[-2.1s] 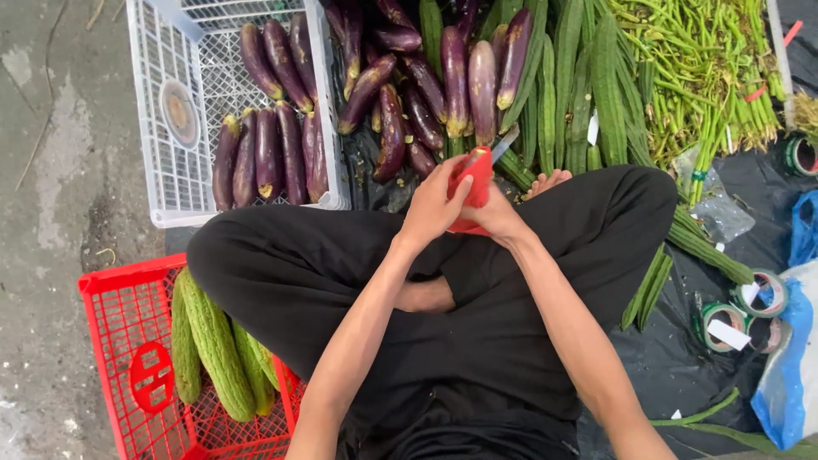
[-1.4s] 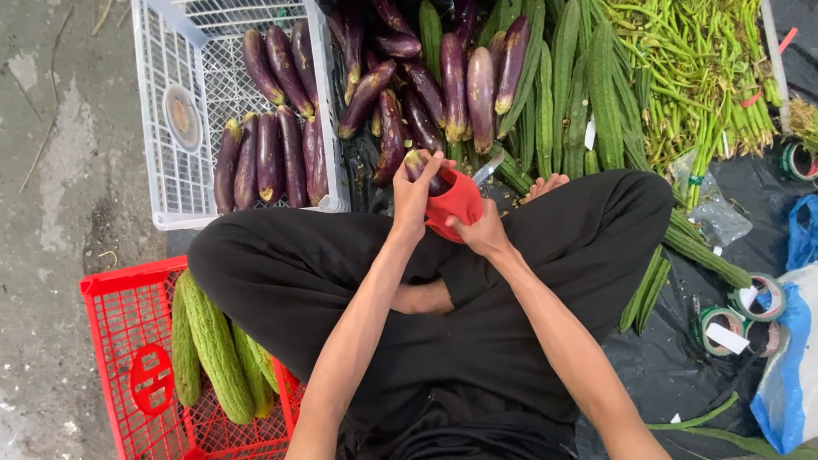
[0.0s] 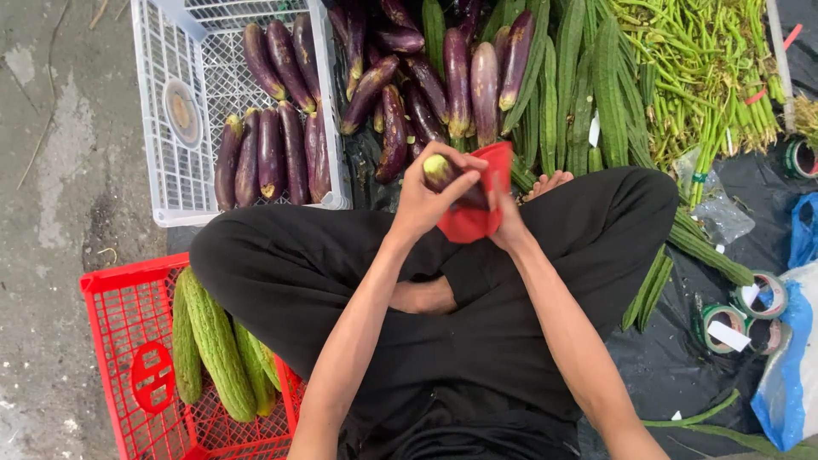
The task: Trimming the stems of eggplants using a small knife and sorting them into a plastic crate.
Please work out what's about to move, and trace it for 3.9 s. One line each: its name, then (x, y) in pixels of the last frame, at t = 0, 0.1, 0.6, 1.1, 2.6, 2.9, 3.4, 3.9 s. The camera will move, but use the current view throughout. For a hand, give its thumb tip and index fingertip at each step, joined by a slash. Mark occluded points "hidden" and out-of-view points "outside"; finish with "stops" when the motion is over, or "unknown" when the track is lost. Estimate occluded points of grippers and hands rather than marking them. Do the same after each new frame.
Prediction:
dark purple eggplant: (456, 181) (446, 189) (448, 190) (461, 199) (437, 150) (421, 177) (405, 162) (268, 38)
red cloth: (476, 204) (458, 224) (453, 236) (461, 234) (457, 197) (450, 205) (448, 201) (393, 179)
left hand: (481, 178)/(466, 168) (475, 176)/(465, 165) (478, 187)/(480, 159) (496, 202)/(481, 195) (385, 154)/(420, 144) (389, 146)/(410, 151) (407, 147)/(396, 146) (311, 47)/(242, 29)
right hand: (495, 177)/(468, 163) (479, 190)/(472, 225) (449, 235)/(463, 182) (504, 179)/(473, 177) (444, 212)/(456, 168) (434, 223)/(434, 205) (451, 205)/(444, 209) (441, 217)/(420, 204)

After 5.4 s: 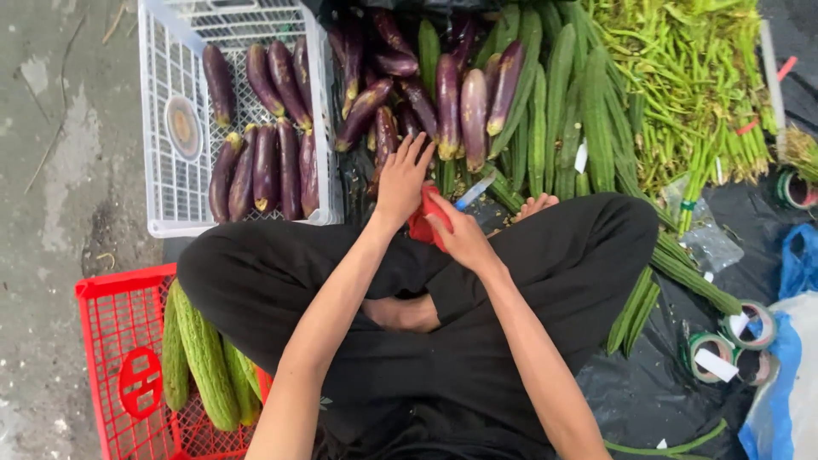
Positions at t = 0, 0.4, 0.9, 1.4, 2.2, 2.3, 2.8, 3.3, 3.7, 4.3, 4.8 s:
red cloth: (428, 217) (457, 230) stops
dark purple eggplant: (410, 125) (403, 140) (459, 183) (444, 199) (439, 210) stops
left hand: (427, 185)/(431, 143) (372, 125)/(399, 119) (410, 174)/(430, 173) (455, 210)/(446, 194) (442, 213)/(440, 209) (438, 211)/(438, 208) (444, 214)/(434, 209) (450, 218)/(438, 208) stops
right hand: (428, 218)/(427, 194) (511, 192)/(459, 214) (490, 185)/(484, 176) (457, 196)/(463, 167) (437, 206)/(433, 198) (437, 205)/(433, 198) (429, 213)/(437, 183) (456, 200)/(459, 184) (465, 197)/(469, 190) (544, 183)/(541, 198) (569, 197)/(548, 170)

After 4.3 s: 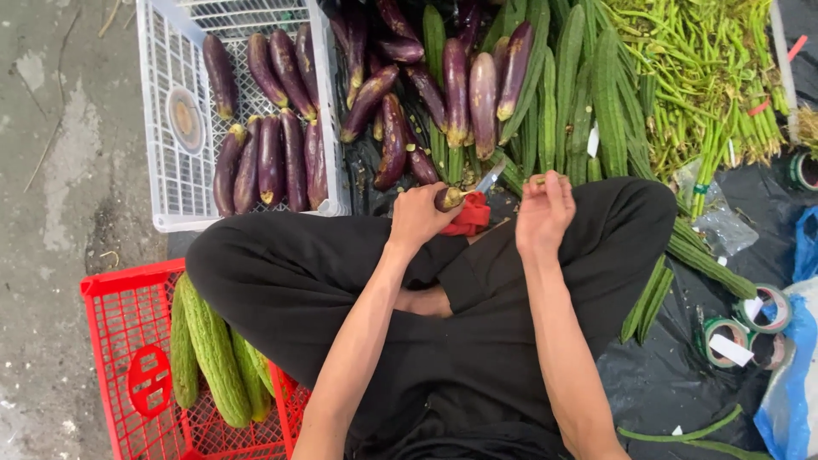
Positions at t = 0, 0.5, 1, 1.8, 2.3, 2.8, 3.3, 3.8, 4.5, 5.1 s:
right hand: (552, 174)/(550, 189) (579, 187)/(557, 160) (519, 194)/(522, 149) (481, 185)/(483, 155) (459, 201)/(449, 180) (453, 202)/(457, 185) (459, 193)/(463, 190) (455, 196)/(442, 180) (461, 192)/(452, 195) (483, 175)/(479, 194)

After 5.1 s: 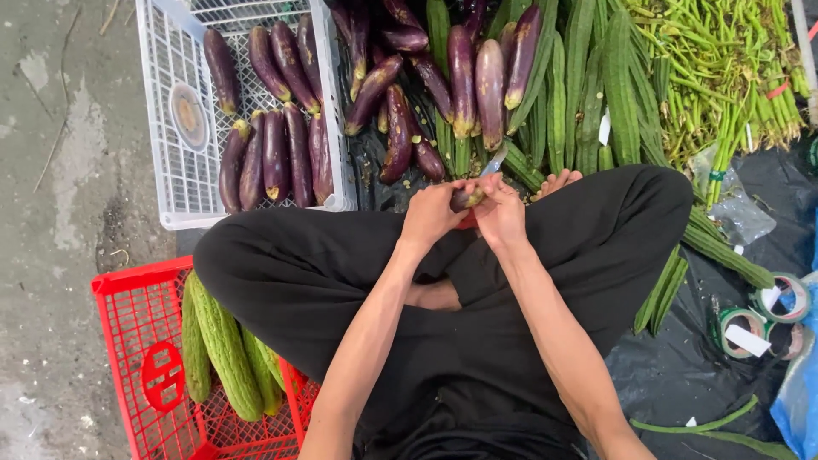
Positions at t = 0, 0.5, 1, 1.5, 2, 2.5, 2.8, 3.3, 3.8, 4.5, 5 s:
dark purple eggplant: (461, 199) (454, 199) (451, 197) (453, 197) (451, 194) (451, 198) (449, 198) (430, 197) (448, 197) (447, 195) (455, 203)
left hand: (468, 215)/(455, 198) (459, 213)/(447, 203) (458, 210)/(445, 202) (459, 207)/(458, 190) (448, 205)/(455, 192) (449, 201)/(458, 188) (450, 200)/(459, 190) (446, 210)/(452, 184) (449, 208)/(439, 189) (442, 202)/(433, 200) (466, 218)/(467, 203)
right hand: (489, 170)/(484, 189) (455, 194)/(438, 182) (459, 185)/(444, 182) (452, 189)/(455, 182) (447, 196)/(451, 186) (453, 211)/(467, 200) (452, 214)/(465, 208) (469, 212)/(474, 194) (471, 200)/(459, 179) (462, 195)/(474, 195) (477, 197)/(470, 206)

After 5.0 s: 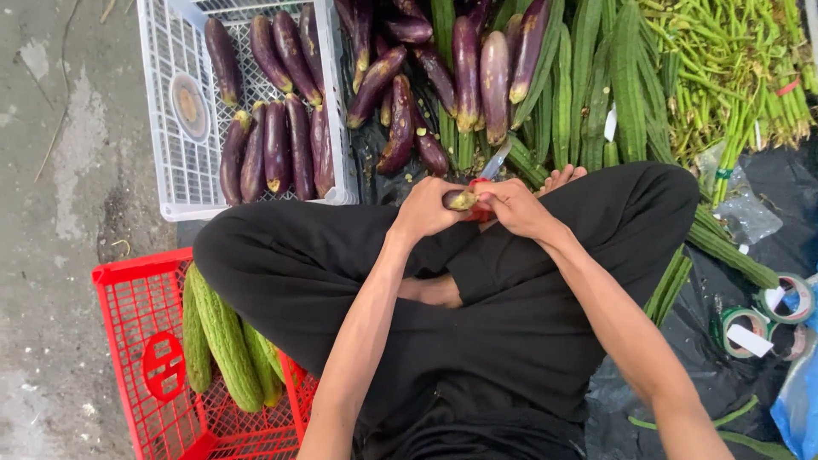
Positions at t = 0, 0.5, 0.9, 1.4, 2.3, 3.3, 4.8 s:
dark purple eggplant: (455, 201) (450, 195) (438, 183) (437, 181) (439, 170) (453, 188) (447, 198)
small blue-handled knife: (493, 166) (493, 166) (493, 166) (493, 166) (511, 189) (516, 193) (500, 202)
left hand: (466, 216)/(468, 201) (466, 208)/(466, 191) (441, 192)/(445, 179) (451, 182)/(458, 166) (449, 160)/(458, 156) (473, 191)/(471, 158) (464, 192)/(465, 189)
right hand: (478, 194)/(470, 204) (473, 188)/(478, 207) (421, 262)/(432, 269) (487, 184)/(493, 176) (507, 172)/(543, 153) (481, 192)/(484, 173) (479, 199)/(480, 183)

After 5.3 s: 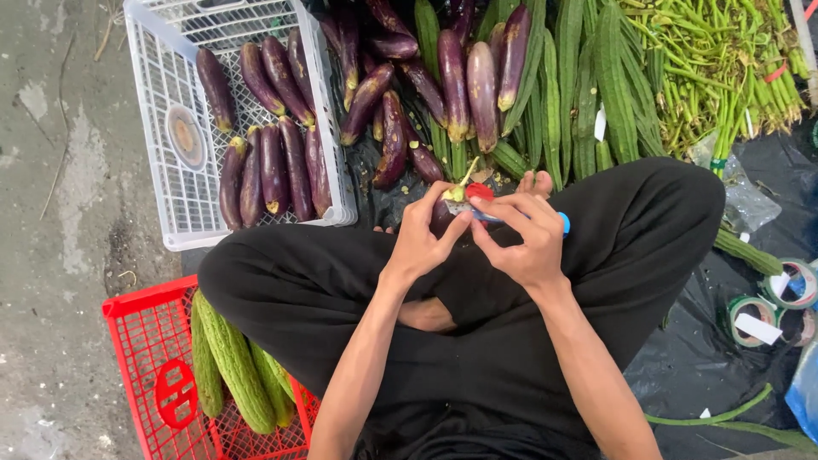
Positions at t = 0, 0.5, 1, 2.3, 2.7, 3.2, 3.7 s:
red cloth: (477, 197) (477, 197) (477, 197) (477, 197) (477, 197) (477, 197) (451, 215)
dark purple eggplant: (442, 215) (441, 216) (442, 216) (438, 223) (440, 223) (440, 216) (410, 186)
small blue-handled knife: (504, 216) (508, 219) (500, 210) (493, 224) (495, 222) (491, 208) (471, 211)
left hand: (472, 213)/(465, 202) (477, 214)/(462, 210) (487, 227)/(461, 213) (472, 233)/(447, 238) (474, 223)/(447, 233) (475, 216)/(445, 223) (437, 180)/(422, 178)
right hand: (468, 211)/(472, 201) (475, 213)/(477, 203) (484, 204)/(478, 193) (474, 224)/(468, 212) (474, 224)/(468, 204) (466, 212)/(461, 171) (471, 215)/(473, 209)

